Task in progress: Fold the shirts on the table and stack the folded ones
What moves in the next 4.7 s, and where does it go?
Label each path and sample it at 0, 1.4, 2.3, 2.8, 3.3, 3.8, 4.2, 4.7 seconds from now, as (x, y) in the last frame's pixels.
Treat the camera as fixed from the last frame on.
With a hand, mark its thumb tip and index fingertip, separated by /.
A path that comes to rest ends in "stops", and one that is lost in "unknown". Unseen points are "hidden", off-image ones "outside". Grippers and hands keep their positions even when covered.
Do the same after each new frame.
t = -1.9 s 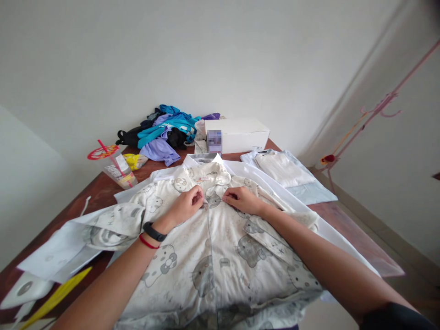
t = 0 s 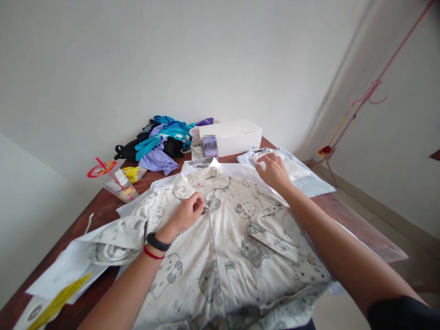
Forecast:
white pinstriped collared shirt: (283, 167) (201, 186) (202, 196) stops
left hand: (204, 204)/(203, 206) (182, 188)/(204, 193) unknown
right hand: (256, 166)/(256, 164) (228, 201)/(217, 191) (220, 210)/(215, 209) stops

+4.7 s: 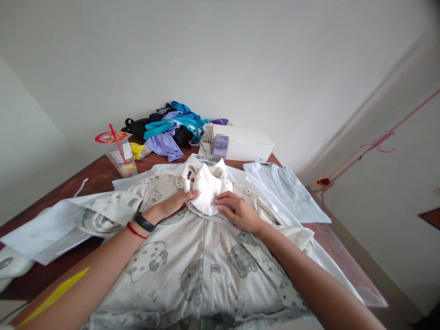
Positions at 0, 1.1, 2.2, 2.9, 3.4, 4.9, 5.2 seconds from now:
white pinstriped collared shirt: (206, 191) (208, 189) (210, 216) (217, 244) (220, 254) (225, 253) (224, 254)
left hand: (199, 191)/(208, 189) (203, 190)/(206, 185) (199, 181)/(201, 181) (196, 181)/(202, 180) (204, 217)/(215, 200) (214, 222)/(221, 202) (211, 215)/(221, 199)
right hand: (219, 208)/(213, 206) (220, 207)/(214, 207) (242, 186)/(225, 187) (217, 208)/(218, 209) (213, 228)/(217, 225) (218, 221)/(223, 225) (219, 221)/(218, 224)

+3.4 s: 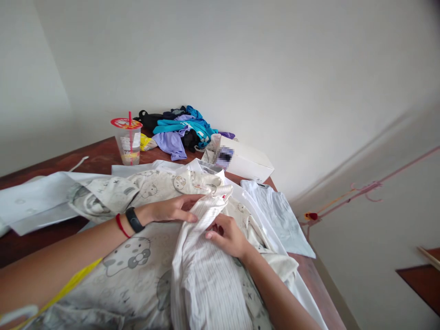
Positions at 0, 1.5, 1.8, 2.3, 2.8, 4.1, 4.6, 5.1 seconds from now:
white pinstriped collared shirt: (206, 264) (209, 265) (208, 266) (211, 268) (211, 266) (212, 271) (212, 271) (206, 263)
left hand: (199, 222)/(212, 208) (205, 230)/(216, 211) (204, 222)/(216, 208) (204, 222)/(214, 208) (204, 223)/(214, 206) (205, 219)/(211, 204) (202, 208)/(205, 195) (187, 190)/(189, 185)
right hand: (204, 235)/(207, 234) (208, 230)/(213, 235) (210, 230)/(208, 233) (208, 230)/(207, 233) (207, 230)/(208, 234) (208, 228)/(204, 229) (230, 212)/(223, 209) (239, 201)/(233, 203)

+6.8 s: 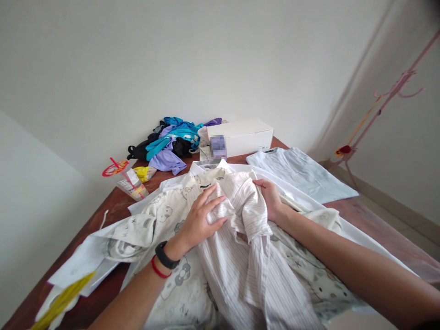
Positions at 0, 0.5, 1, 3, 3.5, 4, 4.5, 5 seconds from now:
white pinstriped collared shirt: (244, 255) (244, 255) (244, 256) (228, 243) (226, 248) stops
left hand: (223, 217)/(226, 198) (223, 217)/(227, 201) (224, 217)/(227, 201) (161, 181)/(152, 175) (222, 225)/(226, 219) (219, 221)/(219, 224) stops
right hand: (251, 183)/(236, 181) (251, 183)/(236, 181) (252, 184)/(236, 181) (266, 167)/(267, 166) (232, 217)/(228, 219) stops

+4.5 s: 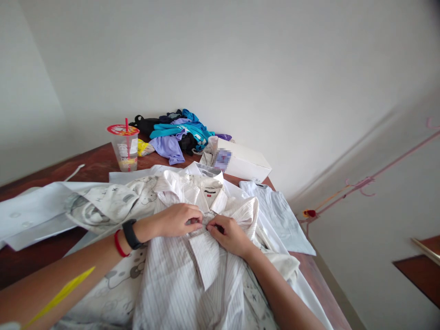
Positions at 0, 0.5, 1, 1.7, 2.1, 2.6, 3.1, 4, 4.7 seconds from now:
white pinstriped collared shirt: (197, 257) (196, 258) (196, 258) (197, 258) (198, 257) (198, 257) (199, 256) (195, 252) (204, 251)
left hand: (200, 225)/(197, 230) (200, 224)/(197, 229) (200, 225)/(197, 230) (201, 225)/(200, 228) (200, 226)/(199, 227) (201, 224)/(200, 227) (199, 210)/(189, 217) unknown
right hand: (211, 228)/(207, 232) (210, 228)/(207, 232) (210, 228)/(207, 233) (210, 228)/(207, 232) (211, 229)/(208, 232) (211, 229)/(208, 233) (213, 223)/(211, 228) (274, 194)/(272, 201) (258, 204)/(247, 201)

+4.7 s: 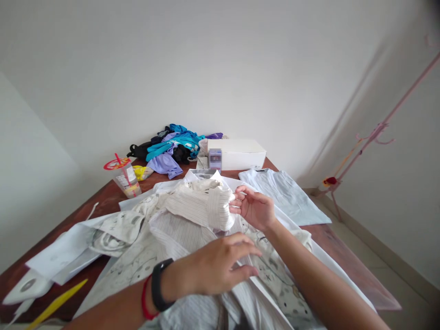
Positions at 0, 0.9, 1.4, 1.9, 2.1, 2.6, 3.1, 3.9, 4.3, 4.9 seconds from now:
white pinstriped collared shirt: (206, 247) (207, 259) (206, 258) (203, 257) (204, 257) (203, 256) (204, 253) (209, 252) (210, 252) (209, 247)
left hand: (260, 277)/(267, 259) (213, 220)/(210, 198) (183, 200)/(187, 197) (108, 186)/(56, 164) (147, 201)/(127, 181) (191, 226)/(195, 208) (180, 199)/(175, 192) (185, 203)/(175, 209) unknown
right hand: (246, 192)/(237, 192) (236, 207)/(225, 211) (232, 211)/(221, 218) (223, 214)/(219, 220) (218, 221)/(216, 225) (211, 240)/(206, 225) (218, 237)/(230, 243) (245, 192)/(246, 191) (244, 193)/(249, 195) (242, 196)/(244, 194)

